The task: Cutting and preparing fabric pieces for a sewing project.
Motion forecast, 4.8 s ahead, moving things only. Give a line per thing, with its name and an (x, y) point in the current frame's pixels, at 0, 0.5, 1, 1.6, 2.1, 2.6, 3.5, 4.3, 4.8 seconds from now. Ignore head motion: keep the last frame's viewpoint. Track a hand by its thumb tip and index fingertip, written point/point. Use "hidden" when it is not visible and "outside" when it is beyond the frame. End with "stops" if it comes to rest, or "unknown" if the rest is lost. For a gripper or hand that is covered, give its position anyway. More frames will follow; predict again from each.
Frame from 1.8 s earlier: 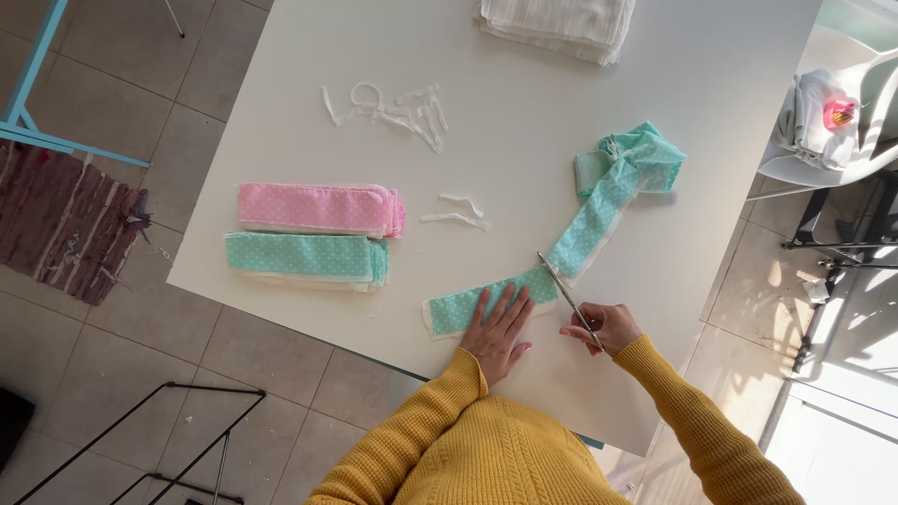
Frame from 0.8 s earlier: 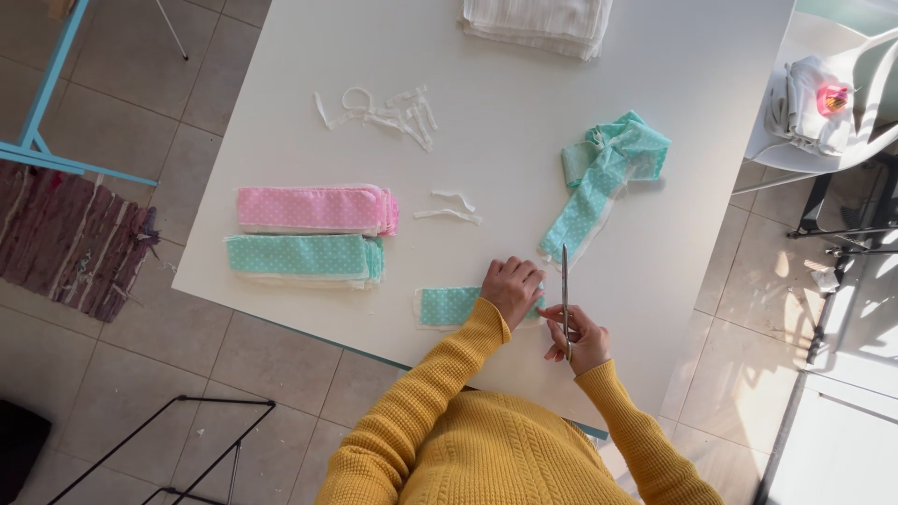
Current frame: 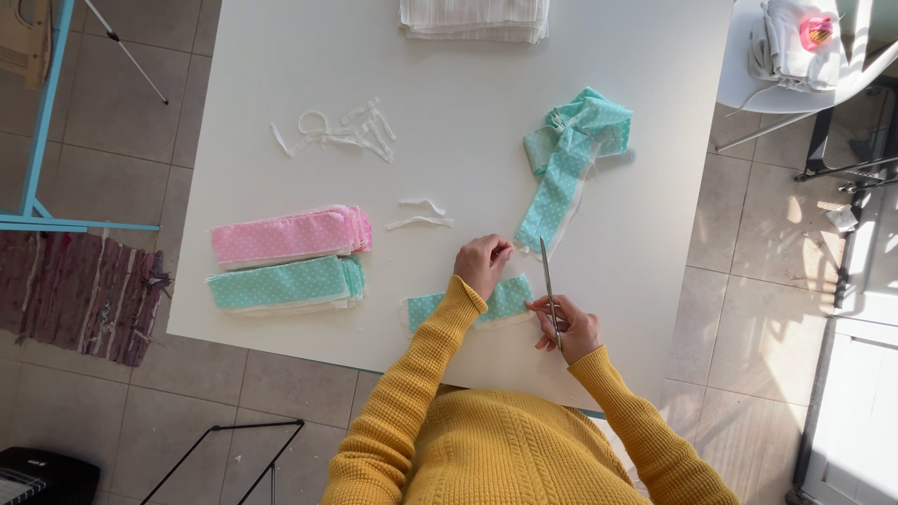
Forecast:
metal scissors: (550, 296) (550, 297) (556, 298) (557, 301) (492, 393) (442, 364) (440, 367) (440, 350) (440, 347)
left hand: (512, 253)/(507, 254) (524, 268)/(519, 266) (469, 312)/(480, 282) (447, 330)/(424, 287) (396, 335)/(396, 322) (419, 323)/(420, 330) (421, 292)/(416, 294) (422, 292)/(422, 297) (424, 300)/(422, 305)
right hand: (540, 314)/(539, 307) (541, 315)/(539, 306) (545, 317)/(543, 308) (544, 320)/(543, 311) (481, 420)/(491, 419) (427, 390)/(437, 393) (427, 388)/(434, 396) (427, 368)/(432, 379) (426, 369)/(434, 379)

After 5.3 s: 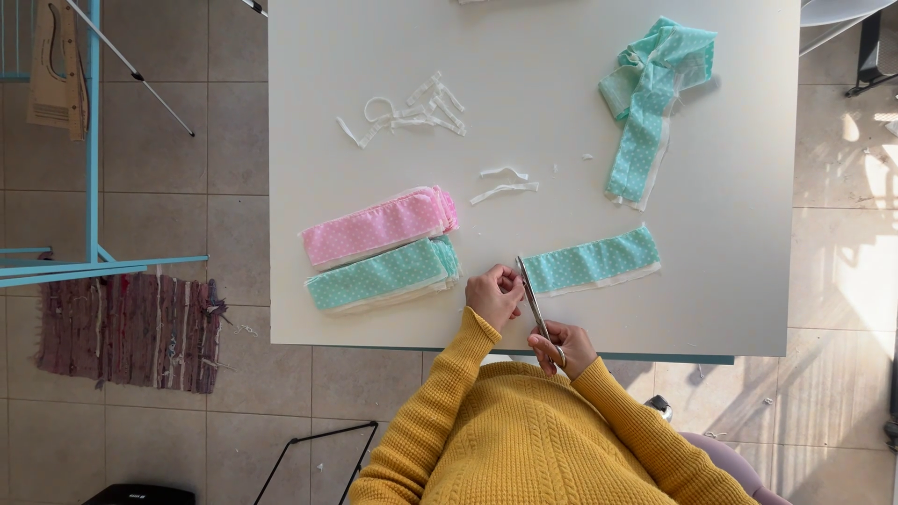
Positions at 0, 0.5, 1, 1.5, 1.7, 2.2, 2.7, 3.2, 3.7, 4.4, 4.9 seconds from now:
metal scissors: (539, 317) (549, 315) (602, 280) (600, 280) (601, 280) (609, 282) (615, 290) (612, 292) (654, 231) (626, 218) (650, 212)
teal polka-dot fabric piece: (591, 262) (586, 264) (590, 267) (587, 267) (588, 266) (596, 269) (599, 273) (597, 276) (606, 274) (590, 276) (590, 276)
thin white fabric scrap: hidden (516, 274) (503, 255) (484, 237) (478, 232) hidden hidden hidden hidden hidden hidden
left hand: (522, 280)/(520, 284) (491, 248)/(487, 243) (508, 261)/(495, 252) (522, 289)/(488, 247) (552, 297)/(548, 255) (511, 237)/(499, 195) (539, 205)/(498, 167) (566, 163)/(572, 118) (571, 269)/(565, 238) (545, 272)/(538, 267) (535, 271)/(528, 273)
right hand: (529, 337)/(534, 348) (546, 342)/(551, 350) (591, 302)/(593, 283) (590, 303)/(591, 284) (590, 302)/(592, 280) (598, 305)/(600, 284) (601, 310)/(601, 287) (601, 312)/(600, 292) (649, 256)/(654, 240) (627, 252)/(643, 241) (640, 243)/(652, 235)

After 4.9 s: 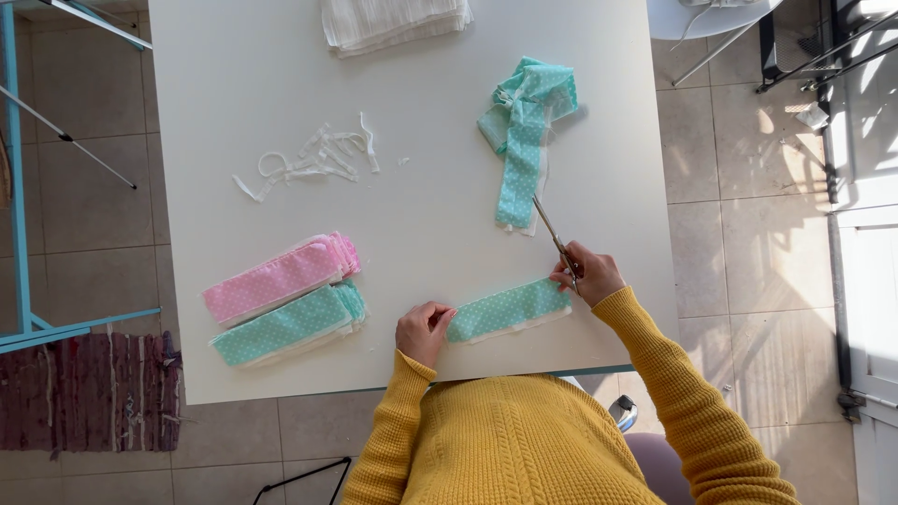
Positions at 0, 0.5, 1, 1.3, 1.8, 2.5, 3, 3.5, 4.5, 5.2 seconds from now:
metal scissors: (558, 244) (559, 255) (589, 316) (607, 306) (501, 286) (452, 236) (560, 283) (570, 260) (536, 222) (420, 249)
teal polka-dot fabric piece: (509, 310) (506, 305) (514, 289) (512, 292) (408, 328) (272, 335) (284, 326) stops
teal polka-dot fabric piece: (522, 170) (522, 170) (522, 170) (522, 170) (522, 170) (522, 170) (518, 279) (504, 290) (510, 310) (351, 333)
long teal polka-dot fabric strip: (529, 98) (529, 98) (529, 98) (529, 98) (529, 98) (529, 98) (534, 116) (526, 107) stops
left hand: (453, 311)/(448, 313) (448, 308)/(443, 312) (461, 325)/(468, 313) (459, 327)/(464, 315) (355, 357)/(352, 360) (328, 320)/(310, 309) (523, 260)/(507, 218) (512, 285)/(520, 254) (511, 286)/(512, 273) (321, 356)/(322, 350)
right hand: (553, 274)/(563, 265) (552, 271)/(567, 271) (591, 309)/(599, 306) (587, 304)/(594, 300) (478, 295)/(482, 269) (466, 257)/(457, 239) (546, 310)/(552, 306) (575, 291)/(586, 287) (532, 270)/(525, 239) (400, 287)/(416, 278)

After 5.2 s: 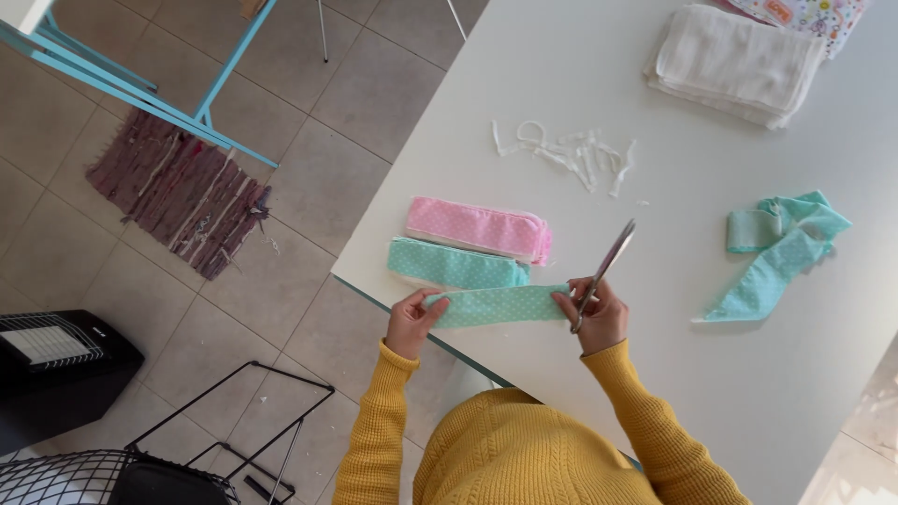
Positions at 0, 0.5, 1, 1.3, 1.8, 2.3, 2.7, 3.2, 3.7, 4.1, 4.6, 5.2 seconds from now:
metal scissors: (600, 275) (536, 263) (539, 254) (526, 242) (573, 263) (819, 394) (820, 385) (683, 397) (673, 371) (656, 328) (690, 302) (655, 338)
teal polka-dot fabric piece: (500, 306) (455, 268) (456, 259) (444, 259) (433, 260) (472, 258) stops
teal polka-dot fabric piece: (762, 283) (762, 283) (762, 283) (762, 283) (762, 283) (761, 271) (659, 357) (606, 362) (608, 361) (602, 356) (621, 322) (624, 314)
teal polka-dot fabric piece: hidden hidden hidden hidden hidden hidden (757, 263) (719, 294) (719, 294) (719, 294) (757, 284) (755, 284)
long teal polka-dot fabric strip: (787, 223) (787, 223) (787, 223) (787, 223) (787, 223) (778, 219) (807, 222) (776, 232) stops
left hand: (446, 305)/(445, 299) (397, 245)/(395, 243) (398, 241)/(395, 234) (387, 248)/(371, 237) (474, 281)/(453, 243) (757, 305)/(735, 255) (640, 370)/(649, 340) (604, 342)/(592, 339) (605, 346)/(596, 338) (593, 347)/(593, 331) (548, 305)/(557, 317) (566, 327)/(566, 326)
right hand: (557, 294)/(578, 296) (507, 284)/(523, 283) (511, 275)/(527, 276) (499, 266)/(515, 264) (548, 282)/(558, 279) (774, 387)/(783, 392) (778, 392)/(783, 392) (675, 422)/(681, 427) (664, 403)/(678, 410) (642, 356)/(640, 327) (673, 327)/(677, 296) (636, 367)/(642, 361)

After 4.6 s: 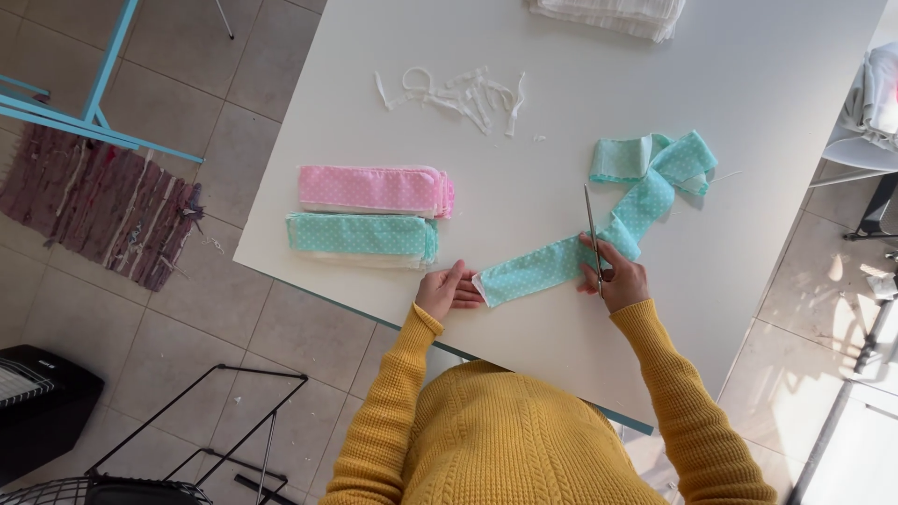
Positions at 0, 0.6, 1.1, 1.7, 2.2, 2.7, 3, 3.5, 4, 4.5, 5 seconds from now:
metal scissors: (595, 241) (567, 283) (529, 347) (522, 342) (518, 334) (508, 336) (523, 323) (503, 244) (412, 215) (615, 240) (677, 243)
teal polka-dot fabric piece: (533, 272) (538, 264) (542, 269) (543, 268) (540, 272) (533, 269) (537, 270) (494, 274) (356, 242) stops
teal polka-dot fabric piece: (638, 213) (613, 213) (613, 213) (613, 213) (613, 213) (613, 213) (613, 213) (613, 213) (613, 213) (613, 213) (628, 240)
long teal polka-dot fabric strip: (659, 159) (659, 159) (659, 159) (659, 159) (659, 159) (659, 159) (659, 159) (659, 159) (659, 159) (659, 159) (624, 188)
thin white fabric scrap: hidden hidden (487, 290) (484, 290) (482, 289) (488, 244) (495, 224) (495, 224) (495, 224) (484, 197) (505, 144)
left hand: (465, 267)/(478, 278) (486, 287)/(487, 285) (490, 297)/(493, 302) (487, 298)/(490, 303) (487, 299)/(490, 303) (490, 251)/(492, 246) (495, 266)/(486, 248) (483, 282)/(472, 274) (309, 234)/(299, 232) (518, 260)/(503, 211) (603, 254)/(589, 225)
right hand: (582, 268)/(582, 238) (552, 313)/(560, 307) (521, 375)/(525, 377) (515, 368)/(525, 372) (510, 357)/(522, 363) (505, 363)/(522, 366) (536, 339)/(534, 325) (511, 272)/(513, 261) (416, 248)/(431, 235) (601, 257)/(610, 254) (648, 258)/(663, 261)

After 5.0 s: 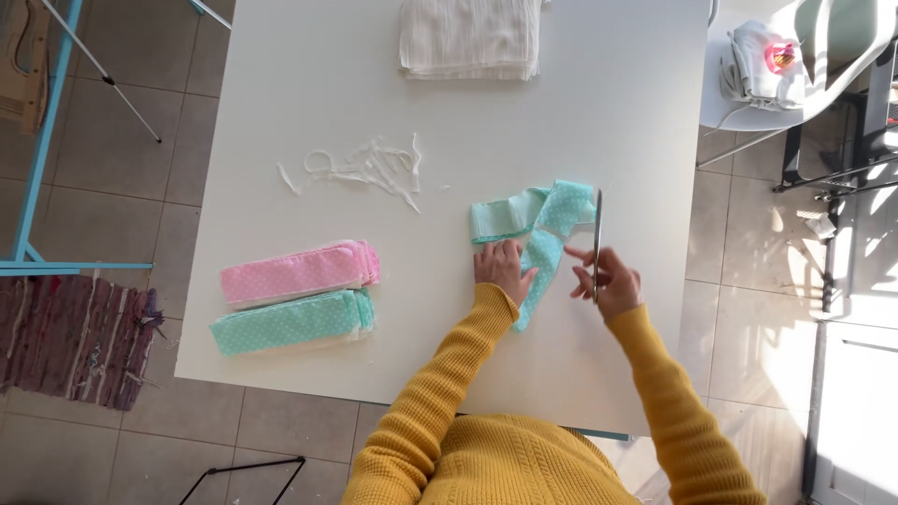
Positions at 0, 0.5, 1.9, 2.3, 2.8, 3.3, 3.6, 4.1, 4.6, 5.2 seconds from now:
metal scissors: (596, 248) (543, 250) (509, 311) (514, 302) (532, 275) (549, 273) (566, 268) (475, 407) (453, 388) (451, 372)
teal polka-dot fabric piece: (540, 264) (481, 333) (452, 312) (458, 306) (457, 332) (474, 332) (484, 325) (479, 324) stops
long teal polka-dot fabric strip: (536, 209) (543, 223) (592, 228) stops
left hand: (539, 271)/(519, 247) (481, 310)/(482, 305) (464, 304)/(454, 296) (464, 303)/(456, 298) (440, 322)/(440, 316) (433, 318)/(432, 319) (438, 316)/(441, 318) (439, 343)/(439, 351) stops
right hand: (575, 268)/(589, 268) (550, 284)/(566, 267) (504, 340)/(518, 343) (503, 335)/(521, 337) (519, 307)/(529, 297) (536, 304)/(545, 301) (546, 299)/(555, 290) (472, 439)/(481, 442) (439, 411)/(445, 418) (438, 394)/(446, 403)

